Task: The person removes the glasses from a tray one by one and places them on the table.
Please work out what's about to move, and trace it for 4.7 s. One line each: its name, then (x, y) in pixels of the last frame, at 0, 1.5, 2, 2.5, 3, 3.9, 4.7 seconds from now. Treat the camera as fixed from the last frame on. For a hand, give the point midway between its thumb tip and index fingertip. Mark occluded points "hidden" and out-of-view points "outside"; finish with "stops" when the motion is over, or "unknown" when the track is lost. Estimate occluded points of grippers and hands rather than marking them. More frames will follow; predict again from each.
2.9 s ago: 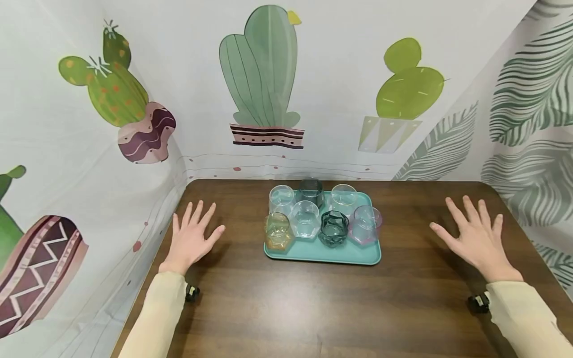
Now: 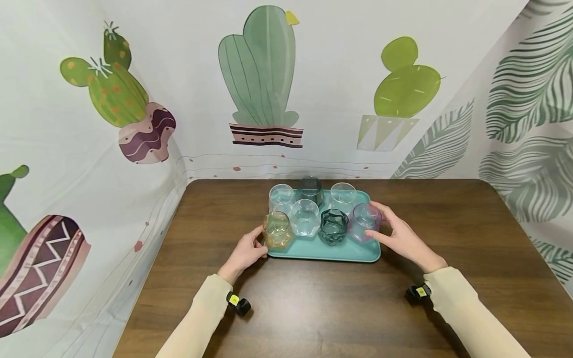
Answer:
pink-purple glass: (364, 224) (364, 223) (365, 223) (373, 220) (398, 197) (404, 184) (403, 185)
right hand: (370, 219) (370, 219) (369, 223) (377, 218) (403, 195) (410, 182) (411, 183)

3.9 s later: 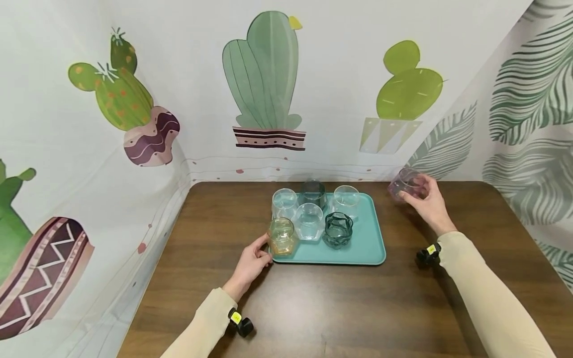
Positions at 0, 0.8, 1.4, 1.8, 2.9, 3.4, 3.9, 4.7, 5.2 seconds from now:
dark green faceted glass: (338, 229) (338, 229) (338, 229) (338, 229) (338, 229) (338, 230) (338, 231) (357, 238) (375, 236)
right hand: (413, 184) (414, 185) (427, 202) (400, 214) (347, 229) (343, 229) (342, 234) (362, 239) (383, 237)

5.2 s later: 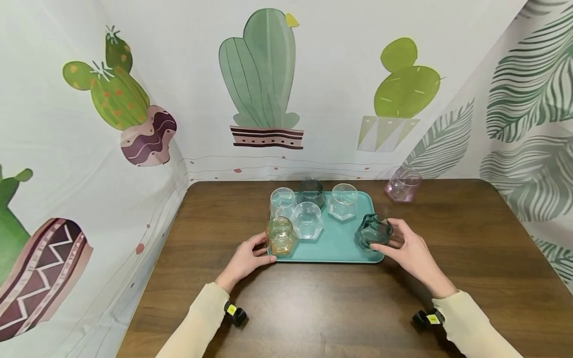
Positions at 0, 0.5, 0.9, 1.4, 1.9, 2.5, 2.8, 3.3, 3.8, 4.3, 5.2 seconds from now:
dark green faceted glass: (373, 234) (404, 225) (422, 218) (439, 210) (444, 204) (443, 196) (443, 190) (436, 187) stops
right hand: (381, 235) (413, 227) (433, 220) (448, 212) (455, 205) (455, 196) (453, 190) (447, 186) (444, 186) (445, 187) (449, 201)

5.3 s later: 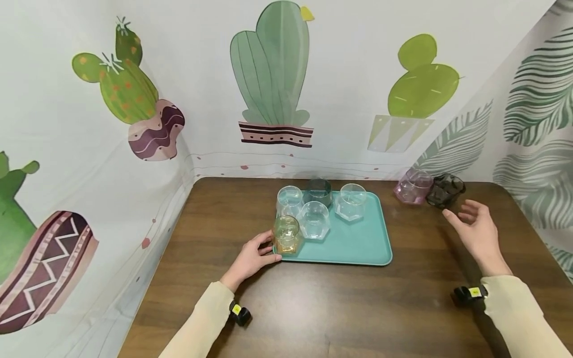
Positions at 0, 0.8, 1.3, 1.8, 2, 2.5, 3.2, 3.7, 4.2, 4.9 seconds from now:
clear gold-rimmed glass: (351, 202) (351, 202) (351, 202) (351, 202) (351, 202) (351, 202) (351, 203) (356, 207) (363, 211) (374, 217)
right hand: (461, 206) (429, 207) (401, 201) (376, 199) (369, 199) (360, 195) (353, 196) (358, 201) (363, 205) (375, 210)

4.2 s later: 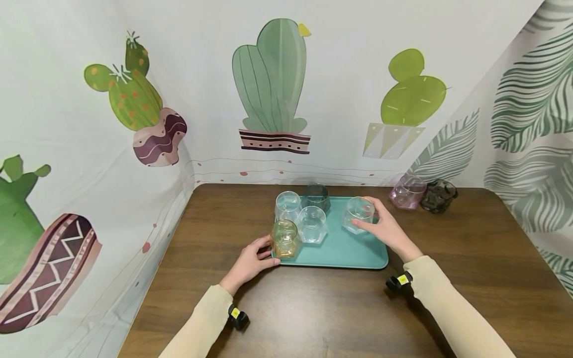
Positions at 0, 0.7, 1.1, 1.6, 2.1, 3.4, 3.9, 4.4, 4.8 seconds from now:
clear gold-rimmed glass: (359, 215) (370, 220) (381, 220) (403, 222) (430, 224) (480, 212) (478, 201) (475, 197) (471, 196)
right hand: (359, 209) (371, 214) (384, 214) (406, 217) (433, 220) (483, 205) (481, 193) (482, 188) (480, 188)

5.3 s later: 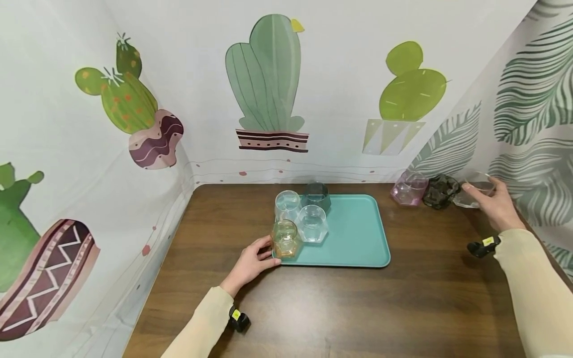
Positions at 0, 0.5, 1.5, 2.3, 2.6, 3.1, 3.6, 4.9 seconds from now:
right hand: (484, 182) (473, 187) (479, 198) (447, 205) (434, 207) (411, 210) (388, 211) (346, 217)

